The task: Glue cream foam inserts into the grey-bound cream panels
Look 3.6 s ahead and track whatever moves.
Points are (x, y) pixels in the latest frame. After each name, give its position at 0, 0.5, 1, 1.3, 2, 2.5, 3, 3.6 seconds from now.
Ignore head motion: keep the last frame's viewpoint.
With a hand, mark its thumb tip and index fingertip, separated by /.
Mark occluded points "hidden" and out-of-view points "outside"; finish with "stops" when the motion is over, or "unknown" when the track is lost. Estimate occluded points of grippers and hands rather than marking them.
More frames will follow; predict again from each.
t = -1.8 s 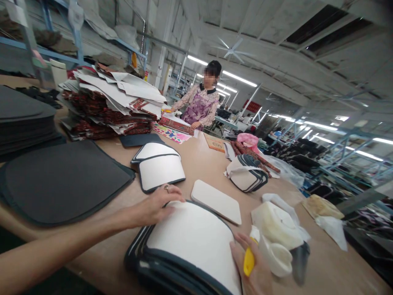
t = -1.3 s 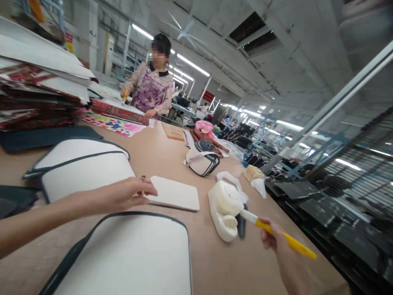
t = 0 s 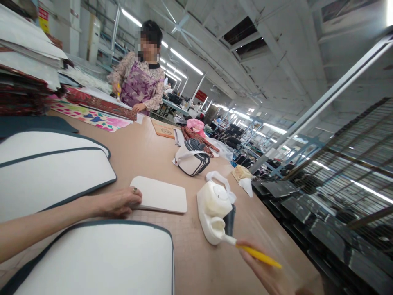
yellow-handled glue brush: (252, 252) (230, 209) (154, 166) (174, 169) (182, 185) (181, 188) (168, 191) (150, 189)
right hand: (239, 246)/(236, 242) (210, 202)/(211, 198) (145, 165)/(148, 170) (167, 165)/(164, 164) (178, 191)/(173, 178) (174, 192)/(170, 183) (162, 191)/(159, 189) (153, 190)/(151, 188)

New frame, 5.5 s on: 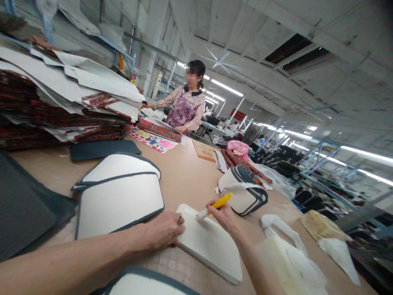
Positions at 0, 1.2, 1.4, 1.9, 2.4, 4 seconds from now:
yellow-handled glue brush: (216, 205) (258, 249) (266, 244) (235, 228) (250, 250) hidden
left hand: (181, 244)/(177, 240) (174, 230)/(188, 219) (173, 239)/(187, 222) (171, 235)/(182, 227) (178, 230)/(180, 234) unknown
right hand: (209, 207)/(207, 208) (249, 255)/(248, 258) (252, 246)/(248, 246) (221, 228)/(219, 229) (234, 250)/(231, 234) unknown

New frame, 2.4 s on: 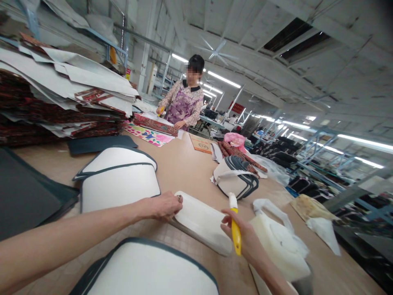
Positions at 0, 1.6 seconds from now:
cream foam insert: (202, 221) outside
left hand: (173, 212)/(174, 216) (93, 205)/(97, 213)
right hand: (222, 226)/(220, 214) outside/(340, 247)

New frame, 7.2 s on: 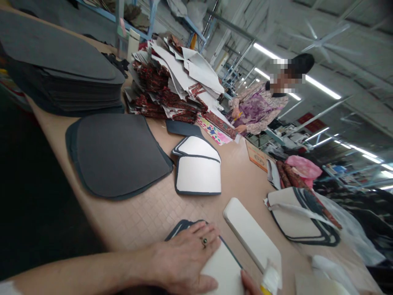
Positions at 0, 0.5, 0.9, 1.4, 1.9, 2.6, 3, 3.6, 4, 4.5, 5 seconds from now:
yellow-handled glue brush: hidden outside (252, 238) (238, 170) outside (334, 256) (267, 200) (282, 219) (278, 232) (330, 265) (322, 251)
grey-bound cream panel: (198, 175) (198, 175) (200, 174) (200, 177) (256, 278) (218, 245) stops
cream foam insert: (215, 269) outside outside outside hidden hidden hidden hidden hidden hidden hidden
left hand: (222, 293)/(225, 245) (212, 278)/(221, 238) (206, 177)/(206, 161) (204, 169)/(210, 164) (273, 219)/(269, 207) (233, 217)/(239, 219) (234, 214)/(232, 215) (234, 199)/(246, 201) (228, 200)/(243, 202) (230, 210)/(234, 209) (231, 209)/(233, 208)

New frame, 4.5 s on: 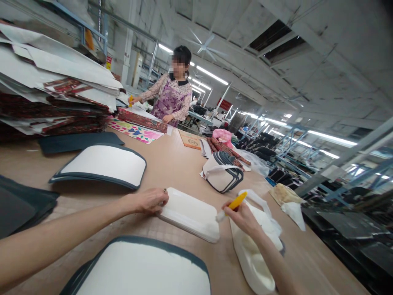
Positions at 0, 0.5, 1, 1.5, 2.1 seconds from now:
yellow-handled glue brush: (233, 205) (230, 196) (226, 198) (218, 211) (219, 219)
left hand: (159, 213)/(162, 209) (160, 211)/(162, 208) (157, 213)/(162, 208) (157, 213)/(158, 216) (158, 211)/(160, 216)
right hand: (223, 209)/(221, 211) (224, 199)/(222, 202) (220, 201)/(220, 203) (210, 208)/(206, 200) (212, 216)/(208, 210)

